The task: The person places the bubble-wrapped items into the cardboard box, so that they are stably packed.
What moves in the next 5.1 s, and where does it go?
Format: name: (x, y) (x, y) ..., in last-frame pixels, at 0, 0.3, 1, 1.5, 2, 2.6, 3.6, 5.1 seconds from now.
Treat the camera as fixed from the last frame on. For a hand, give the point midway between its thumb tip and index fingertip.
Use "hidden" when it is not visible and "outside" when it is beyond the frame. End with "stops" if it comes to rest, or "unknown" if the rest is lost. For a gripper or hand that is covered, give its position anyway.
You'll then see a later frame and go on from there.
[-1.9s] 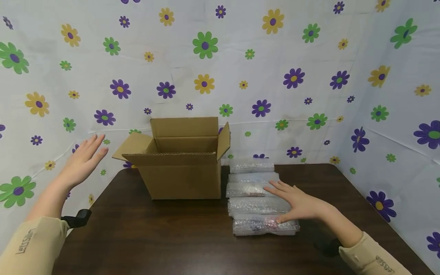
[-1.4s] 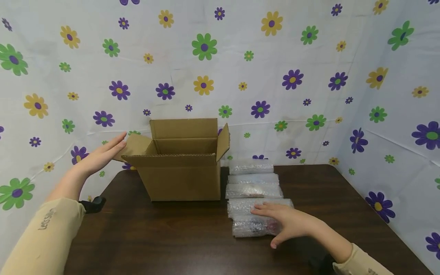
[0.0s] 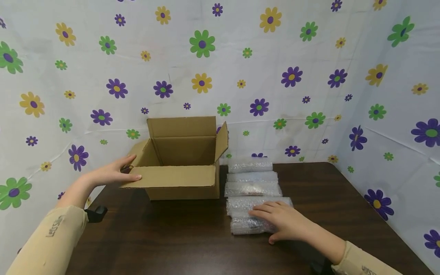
bubble-wrapped red and blue item: (262, 225) (262, 225) (262, 223) (260, 217) (262, 201) (259, 179) (231, 157) (198, 139)
right hand: (259, 230) (259, 229) (259, 223) (258, 216) (259, 202) (255, 179) (231, 157) (198, 138)

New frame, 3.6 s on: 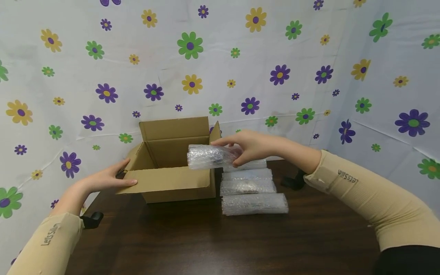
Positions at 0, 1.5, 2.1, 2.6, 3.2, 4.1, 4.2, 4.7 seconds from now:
bubble-wrapped red and blue item: (221, 156) (189, 140) (179, 140) (176, 145) (172, 154) (176, 158) (177, 159) hidden
right hand: (222, 156) (189, 139) (177, 139) (173, 144) (168, 154) (172, 157) stops

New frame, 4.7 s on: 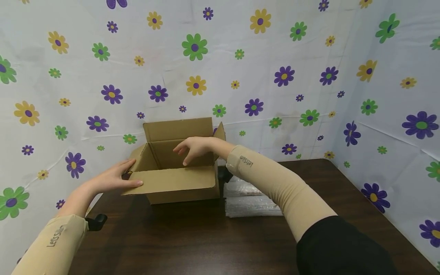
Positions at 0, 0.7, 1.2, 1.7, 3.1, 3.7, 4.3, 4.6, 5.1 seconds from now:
right hand: (176, 158) (190, 139) (220, 174) (248, 189) (253, 208) stops

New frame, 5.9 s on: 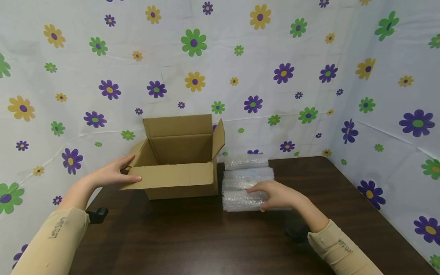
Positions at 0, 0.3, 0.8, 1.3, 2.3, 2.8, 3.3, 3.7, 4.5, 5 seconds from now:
bubble-wrapped greenish item: (257, 200) (260, 197) (262, 182) (259, 171) (231, 145) (204, 136) (187, 134) (180, 137) (177, 138) (177, 141)
right hand: (254, 203) (257, 199) (260, 184) (256, 171) (227, 143) (201, 135) (184, 133) (176, 135) (173, 137) (175, 140)

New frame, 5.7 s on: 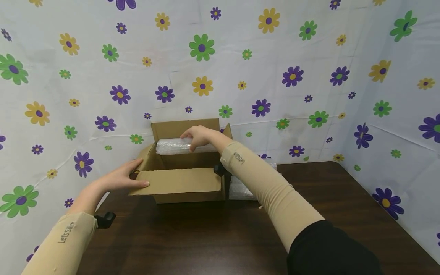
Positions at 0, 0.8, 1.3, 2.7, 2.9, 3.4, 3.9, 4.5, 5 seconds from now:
bubble-wrapped brownish item: (245, 192) (245, 192) (245, 192) (245, 192) (245, 192) (245, 192) (257, 194) stops
right hand: (184, 145) (186, 143) (192, 137) (249, 186) (254, 188) (255, 191) (252, 193) stops

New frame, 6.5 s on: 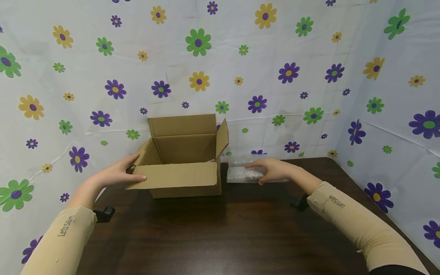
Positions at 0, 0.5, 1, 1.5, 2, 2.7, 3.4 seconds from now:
bubble-wrapped brownish item: (256, 174) (258, 170) (253, 163) (238, 138) (211, 127) (190, 122) (183, 132)
right hand: (252, 177) (253, 171) (248, 165) (235, 141) (207, 126) (185, 120) (177, 131)

